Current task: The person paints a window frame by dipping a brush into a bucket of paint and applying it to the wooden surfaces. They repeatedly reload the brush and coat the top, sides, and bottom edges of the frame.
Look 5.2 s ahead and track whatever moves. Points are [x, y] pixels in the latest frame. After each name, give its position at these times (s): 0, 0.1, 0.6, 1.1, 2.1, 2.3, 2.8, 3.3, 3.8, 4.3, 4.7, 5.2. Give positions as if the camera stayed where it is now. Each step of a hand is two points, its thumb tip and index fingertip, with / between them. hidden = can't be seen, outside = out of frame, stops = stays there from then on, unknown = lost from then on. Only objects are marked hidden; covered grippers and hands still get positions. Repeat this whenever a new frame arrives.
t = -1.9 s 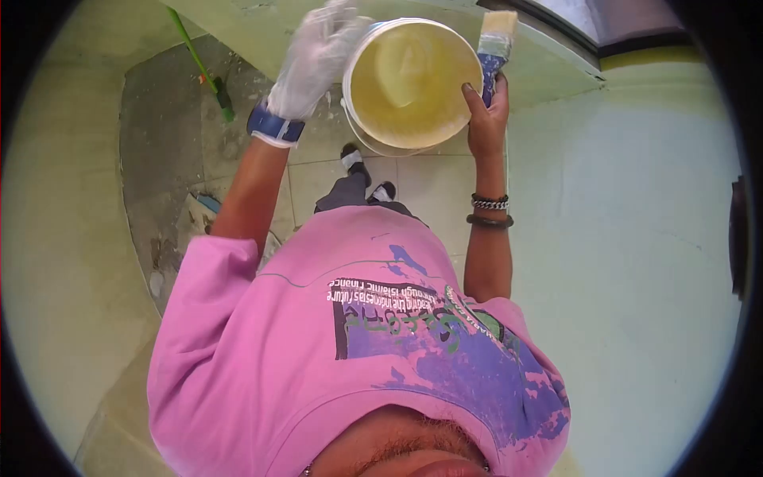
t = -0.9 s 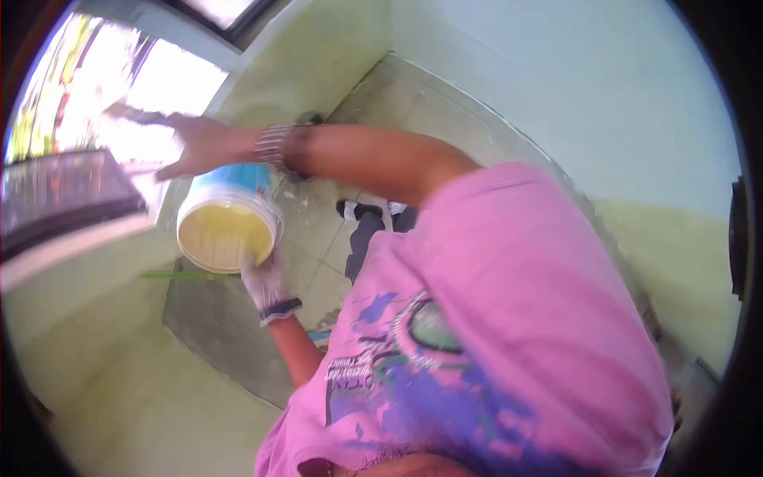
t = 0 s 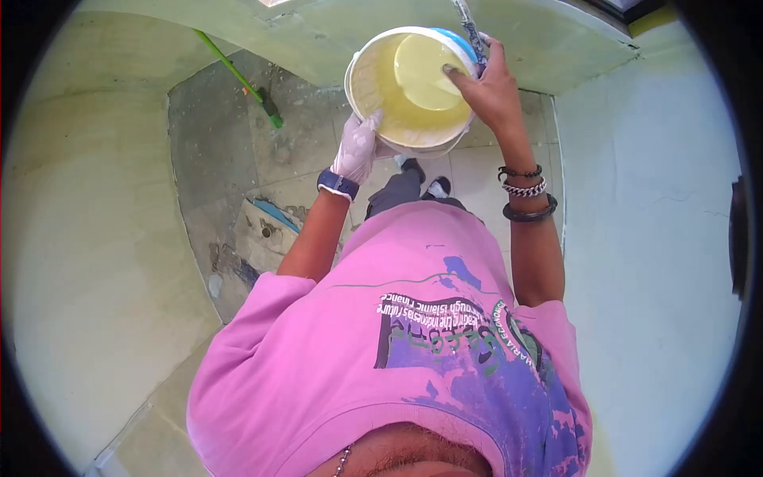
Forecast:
white paint bucket: [414, 88] [417, 87] [448, 65] [454, 64] [457, 18] [454, 14] [449, 53] [448, 54] [409, 55] [356, 47] [341, 52] [326, 67]
blue-handled paintbrush: [472, 31] [475, 32] [533, 36] [547, 46] [582, 44] [573, 35] [468, 53] [456, 27] hidden hidden hidden hidden
left hand: [382, 109]/[387, 99] [380, 105]/[387, 97] [334, 101]/[370, 90] [354, 96]/[368, 98] [451, 77]/[474, 73] [451, 66]/[463, 55] [431, 95]/[440, 80] [425, 89]/[430, 80] [397, 98]/[405, 80] [347, 85]/[355, 73] [330, 85]/[340, 81] [319, 108]/[335, 97]
right hand: [446, 68]/[482, 42] [455, 66]/[489, 37] [501, 59]/[524, 58] [509, 63]/[537, 67] [529, 50]/[569, 55] [526, 51]/[561, 48] [500, 86]/[494, 63] [452, 46]/[451, 47] unknown

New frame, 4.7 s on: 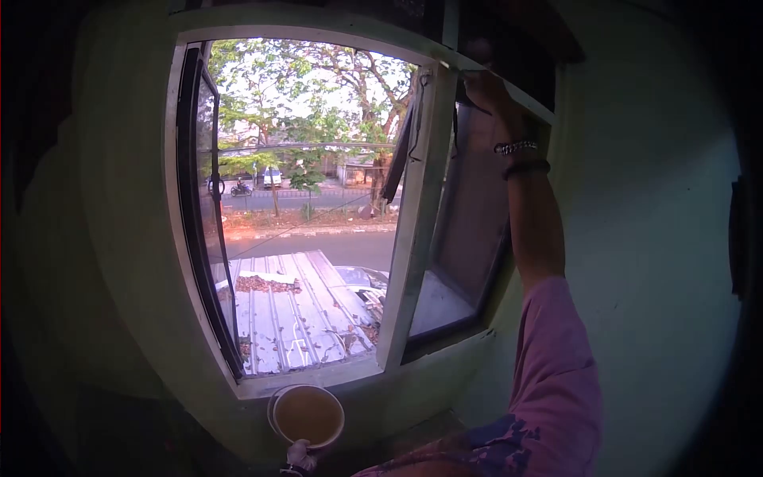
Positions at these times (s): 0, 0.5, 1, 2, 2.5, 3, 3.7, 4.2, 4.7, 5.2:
white paint bucket: [308, 416] [303, 427] [307, 435] [392, 445] [403, 438] [389, 442] [356, 441] [363, 441] [370, 430] [374, 430]
blue-handled paintbrush: [459, 74] [452, 146] [441, 205] [417, 449] [388, 440] [447, 409] [476, 248] [421, 347] [417, 371] [382, 423]
left hand: [305, 441]/[309, 438] [306, 456]/[312, 449] [311, 464]/[315, 455] [395, 472]/[392, 464] [406, 466]/[401, 457] [394, 467]/[388, 458] [358, 466]/[358, 461] [363, 467]/[361, 460] [369, 456]/[365, 447] [374, 457]/[371, 448]
right hand: [468, 86]/[463, 80] [465, 160]/[462, 154] [459, 208]/[456, 204] [439, 446]/[426, 444] [397, 442]/[396, 443] [468, 416]/[456, 404] [478, 268]/[477, 253] [429, 354]/[426, 348] [432, 381]/[427, 371] [392, 431]/[388, 428]

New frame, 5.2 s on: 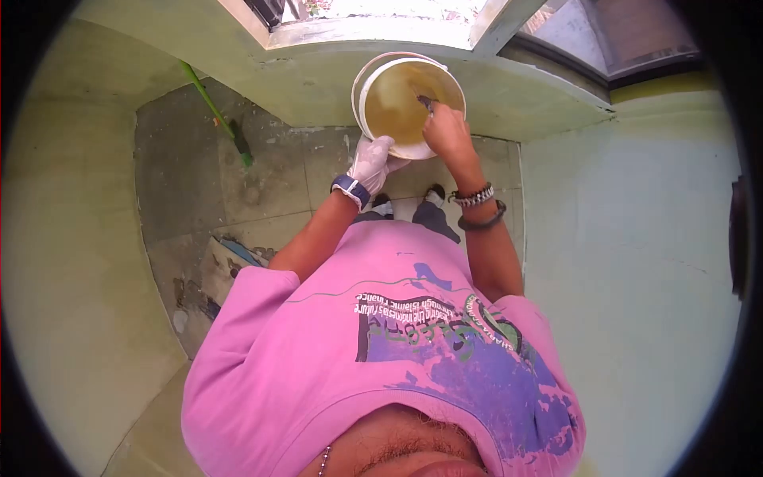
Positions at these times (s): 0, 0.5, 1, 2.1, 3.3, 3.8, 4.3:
white paint bucket: [411, 106] [420, 116] [389, 102] [381, 112] [372, 98] [378, 92] [381, 83]
blue-handled paintbrush: [426, 101] [424, 93] [512, 73] [534, 21] hidden hidden hidden
left hand: [392, 142]/[397, 128] [399, 149]/[405, 134] [374, 138]/[379, 125] [368, 149]/[373, 137] [358, 138]/[365, 124] [367, 133]/[371, 121] [374, 125]/[382, 114]
right hand: [432, 117]/[431, 112] [419, 109]/[420, 109] [526, 107]/[526, 85] [537, 45]/[543, 28] unknown

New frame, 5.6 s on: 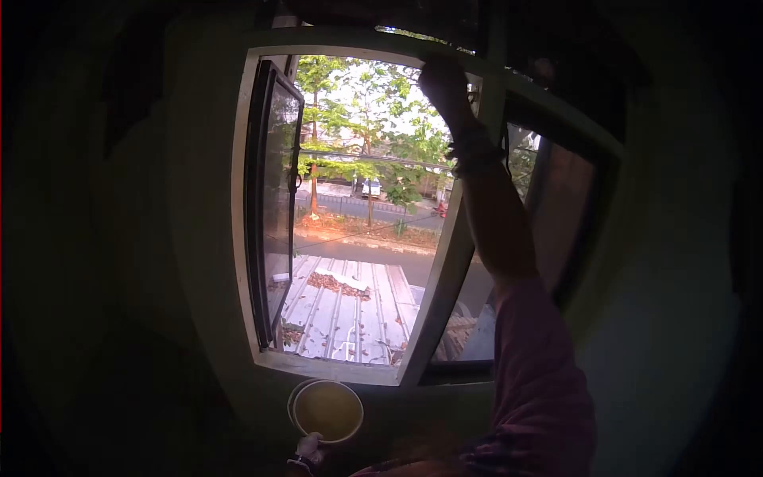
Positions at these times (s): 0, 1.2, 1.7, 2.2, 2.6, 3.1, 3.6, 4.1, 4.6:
white paint bucket: [328, 411] [331, 429] [340, 441] [350, 471] [369, 472] [380, 470] [387, 473] [386, 473] [349, 475]
blue-handled paintbrush: hidden [487, 173] [472, 241] [495, 244] [428, 392] [381, 470] [372, 458] [365, 472] [444, 381]
left hand: [321, 436]/[325, 430] [319, 453]/[325, 445] [326, 463]/[331, 457] outside outside outside outside outside outside
right hand: [423, 65]/[427, 62] [494, 189]/[497, 189] [477, 263]/[478, 242] [497, 255]/[497, 242] [443, 401]/[439, 394] [395, 475]/[393, 474] [376, 469]/[376, 467] outside/[373, 475] [448, 399]/[450, 386]

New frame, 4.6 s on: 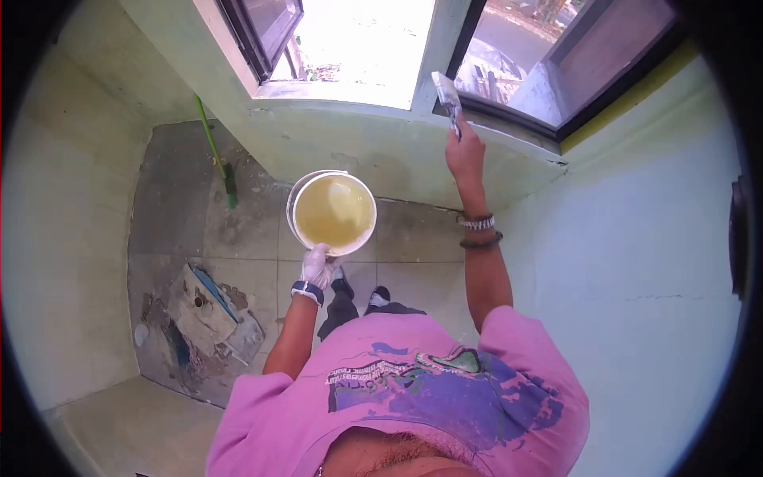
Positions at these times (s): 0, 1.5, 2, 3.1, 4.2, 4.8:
white paint bucket: [334, 213] [321, 229] [325, 232] [327, 225] [337, 225] [346, 220]
blue-handled paintbrush: [451, 104] [454, 62] [426, 124] [457, 11] [421, 138] [347, 216]
left hand: [328, 246]/[331, 237] [315, 259]/[319, 251] [318, 263]/[320, 254] [320, 259]/[322, 250] [326, 256]/[329, 247] [332, 251]/[336, 241]
right hand: [453, 128]/[459, 112] [455, 82]/[450, 75] [432, 137]/[429, 128] [455, 18]/[448, 31] [421, 138]/[415, 144] [362, 224]/[360, 218]

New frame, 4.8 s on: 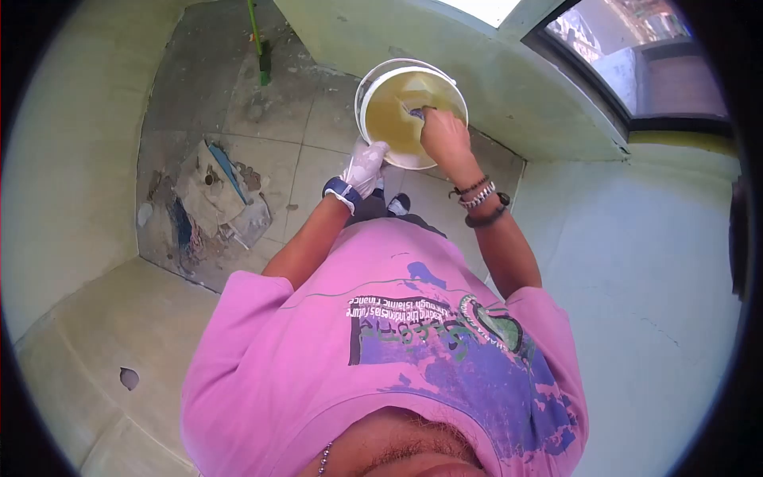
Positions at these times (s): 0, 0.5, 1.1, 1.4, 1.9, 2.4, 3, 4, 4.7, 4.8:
white paint bucket: [412, 116] [411, 95] [405, 73] [405, 67] [352, 58] [320, 78] [320, 83] [331, 78] [317, 72] [322, 70]
blue-handled paintbrush: [415, 112] [412, 82] [384, 76] [386, 57] [422, 43] [495, 49] outside [524, 13] hidden hidden
left hand: [388, 146]/[393, 136] [385, 123]/[394, 112] [373, 100]/[384, 88] [371, 93]/[380, 80] [333, 87]/[340, 77] [303, 109]/[310, 103] [302, 111]/[309, 105] [312, 110]/[322, 101] [302, 105]/[313, 93] [307, 104]/[318, 91]
right hand: [430, 125]/[428, 119] [411, 93]/[412, 90] [399, 86]/[400, 88] [392, 69]/[388, 78] [447, 69]/[435, 58] [492, 66]/[503, 55] [539, 1]/outside [547, 26]/[543, 17] unknown

